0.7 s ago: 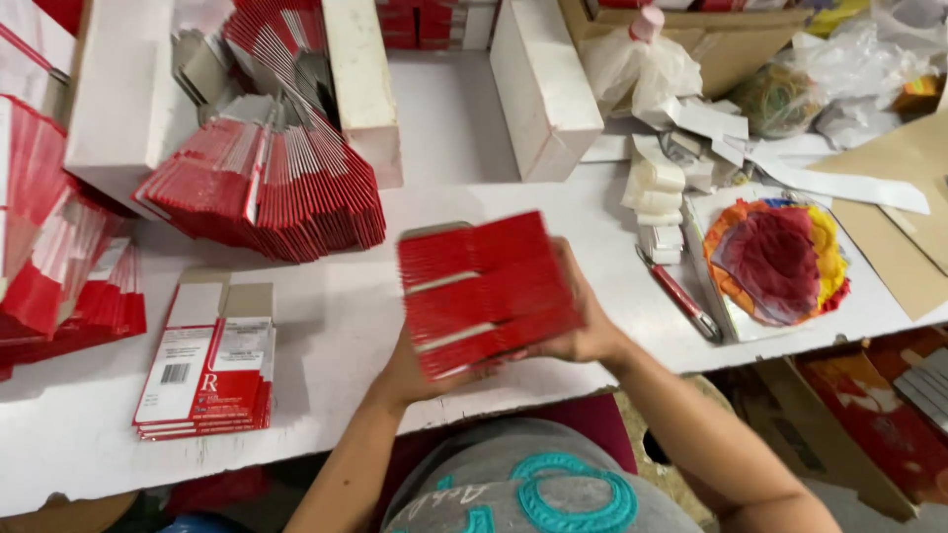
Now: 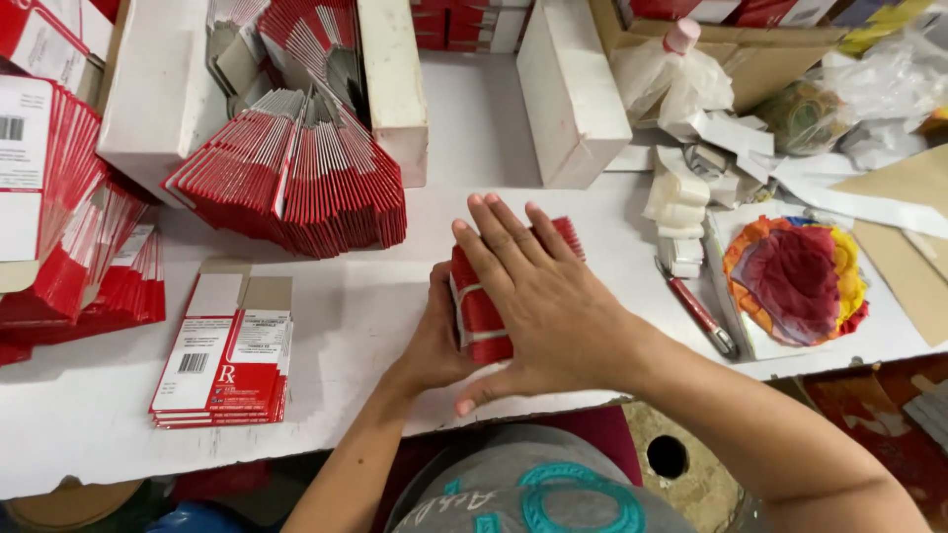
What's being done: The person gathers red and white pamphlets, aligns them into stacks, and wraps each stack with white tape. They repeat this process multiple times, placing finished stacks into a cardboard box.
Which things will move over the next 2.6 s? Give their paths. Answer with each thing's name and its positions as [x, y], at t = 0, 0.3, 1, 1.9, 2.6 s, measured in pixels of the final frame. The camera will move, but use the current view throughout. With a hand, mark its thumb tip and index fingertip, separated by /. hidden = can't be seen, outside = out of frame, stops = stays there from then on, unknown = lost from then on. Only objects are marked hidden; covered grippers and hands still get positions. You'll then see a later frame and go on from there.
stack of red and white pamphlets: [507, 293] [503, 292] [448, 301] [492, 313] [447, 300]
left hand: [514, 356]/[472, 265] [505, 356]/[465, 257] [448, 357]/[445, 258] [496, 361]/[447, 279] [451, 355]/[447, 231]
right hand: [464, 418]/[471, 224] [491, 364]/[490, 210] [491, 360]/[501, 248] [487, 371]/[455, 266] [489, 357]/[501, 241]

